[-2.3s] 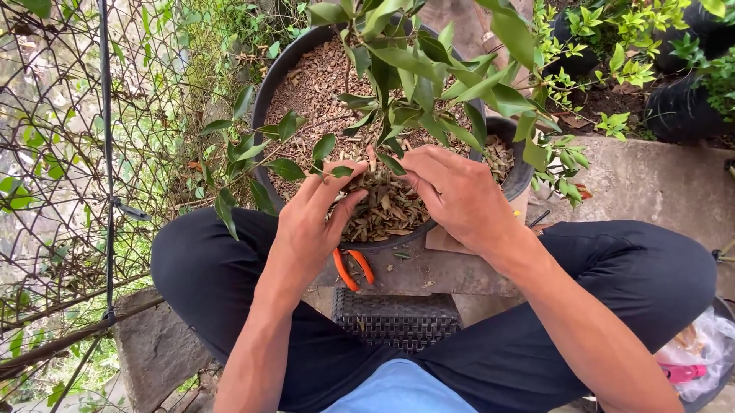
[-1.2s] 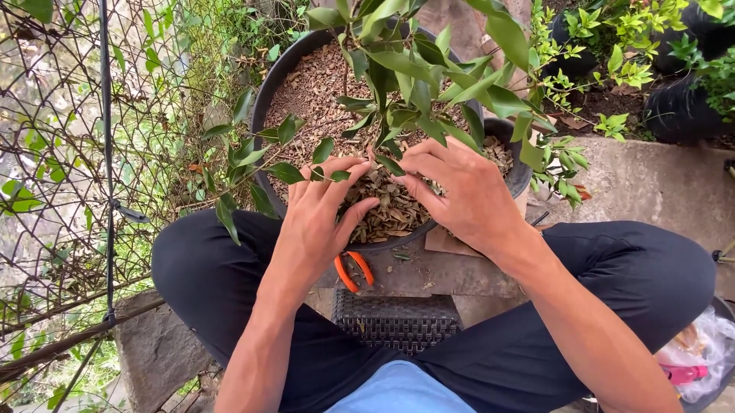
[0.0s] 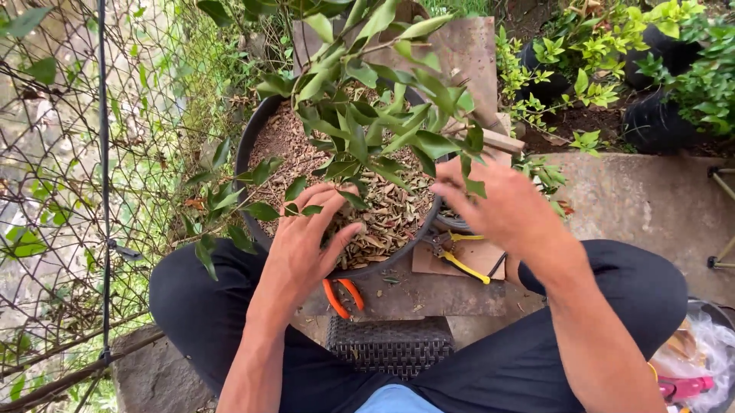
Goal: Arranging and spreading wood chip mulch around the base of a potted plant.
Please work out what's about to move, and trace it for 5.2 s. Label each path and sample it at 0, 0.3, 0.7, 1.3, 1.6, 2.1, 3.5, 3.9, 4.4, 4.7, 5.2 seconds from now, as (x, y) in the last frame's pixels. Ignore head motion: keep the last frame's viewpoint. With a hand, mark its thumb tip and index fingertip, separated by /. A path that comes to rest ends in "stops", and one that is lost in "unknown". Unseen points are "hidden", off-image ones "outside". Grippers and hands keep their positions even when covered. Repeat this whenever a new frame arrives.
pile of dry leaf and wood chip mulch: (374, 232) (366, 236) (361, 233) (359, 235) (355, 233) (356, 234) (356, 244) (359, 245) (359, 244) (360, 243) (351, 241)
left hand: (358, 228)/(348, 199) (342, 220)/(332, 186) (339, 218)/(329, 182) (342, 225)/(345, 192) (339, 226)/(340, 196) (340, 243)/(339, 199) (339, 234)/(339, 207) (333, 231)/(338, 212) (333, 231)/(340, 207) (334, 233)/(340, 205) (334, 225)/(333, 209)
right hand: (436, 192)/(448, 177) (401, 199)/(361, 176) (401, 196)/(380, 180) (387, 205)/(362, 194) (392, 204)/(367, 194) (373, 242)/(370, 181) (382, 229)/(370, 207) (393, 218)/(377, 207) (383, 218)/(371, 199) (389, 216)/(369, 195) (352, 262)/(348, 190)

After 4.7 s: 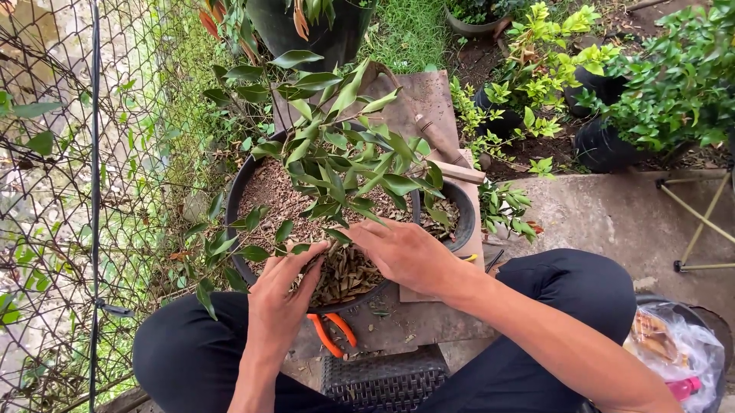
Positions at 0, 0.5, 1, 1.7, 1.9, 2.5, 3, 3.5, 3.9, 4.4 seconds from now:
pile of dry leaf and wood chip mulch: (342, 274) (334, 273) (341, 269) (343, 269) (344, 271) (340, 264) (338, 276) (340, 277) (344, 273) (358, 261)
left hand: (318, 267)/(321, 241) (317, 260)/(315, 245) (334, 279)/(318, 236) (329, 273)/(327, 238) (328, 268)/(327, 235) (328, 281)/(304, 230) (330, 271)/(309, 262) (341, 292)/(341, 260) (333, 274)/(330, 244) (342, 277)/(333, 243)
right hand: (366, 247)/(346, 230) (336, 294)/(328, 227) (359, 246)/(348, 229) (361, 263)/(351, 233) (356, 256)/(347, 235) (349, 249)/(353, 230) (346, 253)/(326, 239) (363, 284)/(341, 248) (382, 249)/(354, 240) (414, 210)/(398, 205)

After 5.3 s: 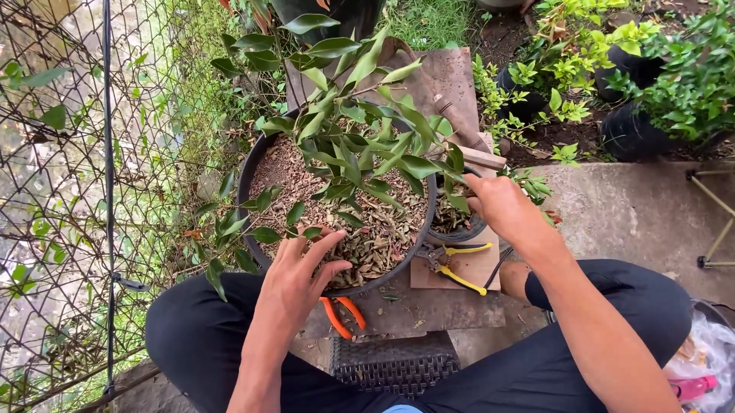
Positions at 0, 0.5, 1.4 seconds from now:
pile of dry leaf and wood chip mulch: (369, 251) (369, 251) (353, 262)
left hand: (345, 268)/(339, 231) (333, 272)/(324, 235) (345, 283)/(348, 256)
right hand: (472, 204)/(470, 193) (449, 203)/(398, 209) (377, 274)/(355, 244)

